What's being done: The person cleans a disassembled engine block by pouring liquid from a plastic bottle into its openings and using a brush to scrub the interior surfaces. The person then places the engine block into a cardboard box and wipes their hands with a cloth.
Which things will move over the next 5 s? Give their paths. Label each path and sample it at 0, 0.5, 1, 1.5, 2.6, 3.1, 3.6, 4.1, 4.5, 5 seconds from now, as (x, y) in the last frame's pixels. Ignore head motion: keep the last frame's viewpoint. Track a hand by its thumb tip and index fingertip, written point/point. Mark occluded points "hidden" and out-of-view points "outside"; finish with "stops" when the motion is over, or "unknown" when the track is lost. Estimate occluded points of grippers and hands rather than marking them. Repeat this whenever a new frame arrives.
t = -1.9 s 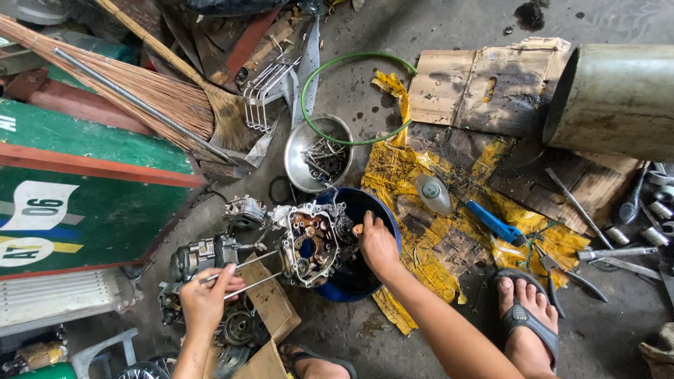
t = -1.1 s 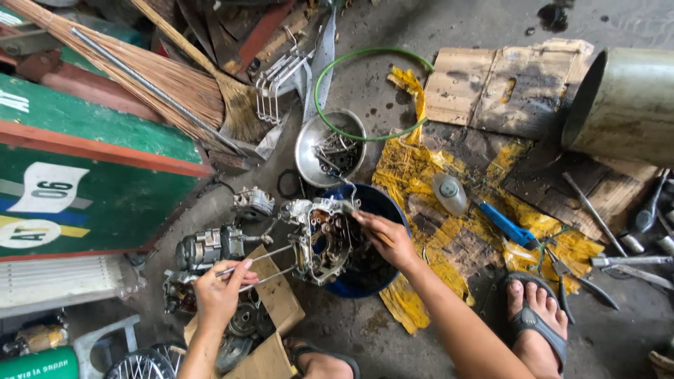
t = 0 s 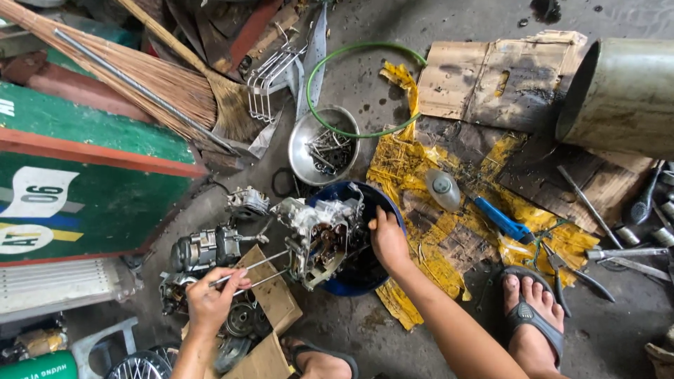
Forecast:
wooden-handled brush: (369, 238) (361, 206) (367, 214) (338, 234) (371, 217) (376, 218) (375, 215) (366, 205) (360, 186) (359, 195)
left hand: (242, 276)/(242, 273) (249, 281)/(247, 279) (247, 280)/(245, 277) (250, 279)/(249, 277) (247, 278)/(244, 276) (246, 282)/(244, 279) (247, 283)/(245, 282) (247, 285)/(245, 283) (248, 290)/(244, 289) (247, 292)/(249, 290)
right hand: (373, 224)/(380, 207) (359, 217)/(350, 206) (361, 227)/(352, 221) (332, 246)/(321, 240) (370, 229)/(360, 222) (374, 230)/(369, 226) (370, 228)/(365, 223) (360, 199)/(364, 197) (360, 184)/(364, 191) (352, 198)/(361, 203)

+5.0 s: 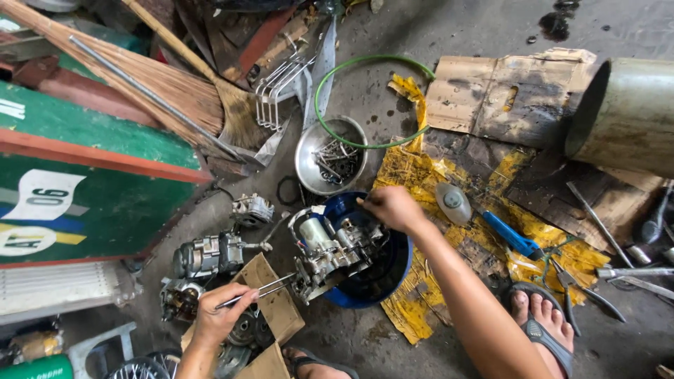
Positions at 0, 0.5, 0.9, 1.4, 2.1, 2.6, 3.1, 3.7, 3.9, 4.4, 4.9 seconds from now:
wooden-handled brush: (369, 202) (377, 224) (390, 224) (386, 219) (385, 215) (332, 228) (359, 223) (381, 207) (375, 232) (384, 233) (384, 222)
left hand: (255, 296)/(256, 294) (258, 293)/(258, 292) (256, 295)/(255, 295) (254, 294)/(254, 293) (256, 295)/(256, 295) (257, 296)/(258, 294) (240, 284)/(255, 297) (235, 291)/(236, 313) (234, 294)/(237, 316) (239, 294)/(241, 314) (233, 291)/(236, 311)
right hand: (362, 205)/(370, 210) (374, 232)/(371, 228) (388, 231)/(386, 230) (380, 230)/(376, 225) (378, 226)/(376, 224) (322, 244)/(318, 235) (360, 232)/(358, 231) (375, 220)/(371, 199) (380, 230)/(377, 213) (380, 233)/(380, 235) (370, 228)/(382, 231)

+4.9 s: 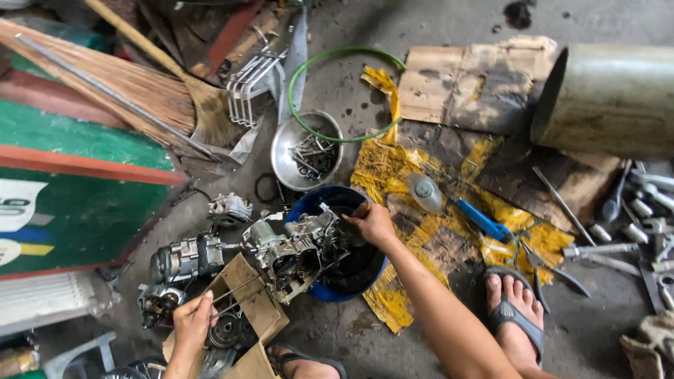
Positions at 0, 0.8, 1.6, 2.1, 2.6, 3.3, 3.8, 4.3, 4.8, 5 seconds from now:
metal engine block with long studs: (298, 253) (299, 250) (310, 266) (301, 248) (283, 261) (274, 253) (287, 250) (275, 261) (275, 269) (278, 267)
wooden-handled brush: (358, 214) (357, 210) (366, 236) (343, 250) (361, 237) (364, 229) stops
clear plastic bottle: (425, 193) (425, 193) (425, 193) (425, 193) (425, 193) (422, 197) (380, 175) (323, 222) (322, 225) (320, 237)
left hand: (208, 295)/(214, 315) (207, 297)/(212, 309) (208, 280)/(180, 269) (180, 242)/(199, 251) (206, 236)/(221, 244) (175, 240)/(187, 244) (160, 260)/(175, 260) (159, 263)/(174, 264) stops
right hand: (345, 220)/(357, 222) (348, 213)/(354, 218) (360, 243)/(359, 245) (338, 257)/(338, 244) (373, 239)/(388, 235) (452, 199)/(424, 192) (361, 167)/(389, 172) (299, 234)/(314, 220) (302, 234)/(313, 219) (307, 257)/(303, 242)

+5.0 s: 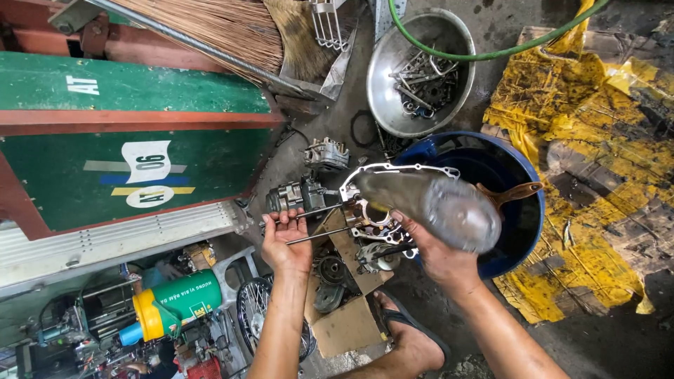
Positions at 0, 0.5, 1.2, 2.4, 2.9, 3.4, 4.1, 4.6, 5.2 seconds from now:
metal engine block with long studs: (381, 221) (385, 218) (379, 220) (385, 181) (384, 180) (389, 226) (386, 225) (385, 223) (396, 213)
clear plastic bottle: (432, 205) (445, 209) (430, 224) (407, 235) (406, 220) (414, 192) (398, 198) (413, 200) (442, 172)
left hand: (262, 214)/(274, 215) (260, 208)/(275, 208) (268, 197)/(286, 201) (302, 188)/(316, 195) (299, 190)/(315, 195) (281, 190)/(299, 193) (272, 192)/(289, 193) stops
right hand: (411, 233)/(406, 213) (405, 215)/(438, 191) (392, 252)/(413, 219) (381, 266)/(394, 227) (398, 257)/(401, 220) (387, 233)/(402, 203) (400, 222)/(413, 198) (396, 231)/(415, 217) (419, 202)/(440, 180)

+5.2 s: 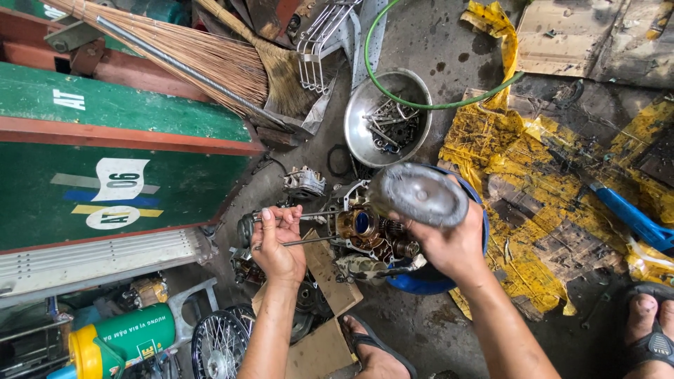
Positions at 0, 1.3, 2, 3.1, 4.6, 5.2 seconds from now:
metal engine block with long studs: (374, 234) (371, 236) (367, 236) (362, 232) (377, 238) (393, 232)
clear plastic bottle: (413, 196) (419, 202) (384, 228) (405, 211) (426, 195) (450, 188)
left hand: (262, 210)/(279, 212) (259, 210)/(275, 211) (254, 211)/(269, 213) (251, 212)/(263, 212) (260, 229)/(276, 233) (284, 220)/(303, 226)
right hand: (397, 215)/(413, 197) (398, 220)/(414, 197) (387, 256)/(390, 225) (394, 236)/(405, 204) (404, 212)/(418, 189) (430, 205)/(451, 180)

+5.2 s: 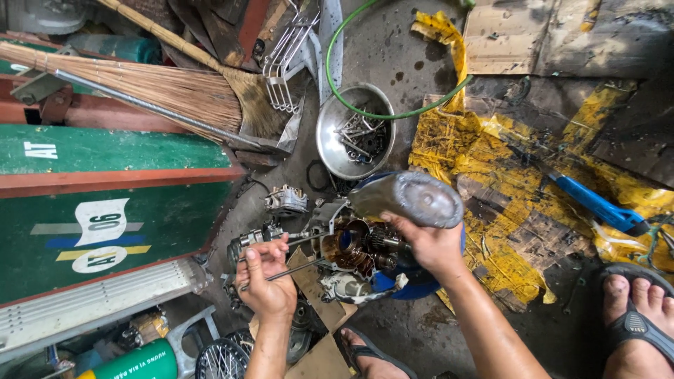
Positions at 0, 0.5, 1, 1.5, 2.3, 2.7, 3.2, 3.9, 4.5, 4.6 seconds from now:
metal engine block with long studs: (358, 248) (368, 242) (385, 242) (394, 241) (364, 242) (357, 243) (352, 242) (356, 239) stops
clear plastic bottle: (406, 200) (442, 182) (522, 157) (526, 161) (430, 194) (410, 216) (400, 221) (409, 208) (408, 199) (412, 197)
left hand: (248, 250)/(267, 254) (294, 246)/(309, 252) (363, 276)/(369, 277) (396, 298)/(399, 299) (275, 244)/(282, 239) (256, 229)/(262, 227) (246, 228)/(253, 225) (246, 230)/(253, 228) stops
right hand: (389, 219)/(408, 192) (419, 204)/(438, 168) (523, 164)/(534, 150) (539, 161)/(533, 154) (405, 215)/(430, 180) (385, 233)/(411, 206) (375, 241)/(399, 208) (393, 217)/(410, 198) (392, 208)/(406, 193) (393, 215)/(412, 184)

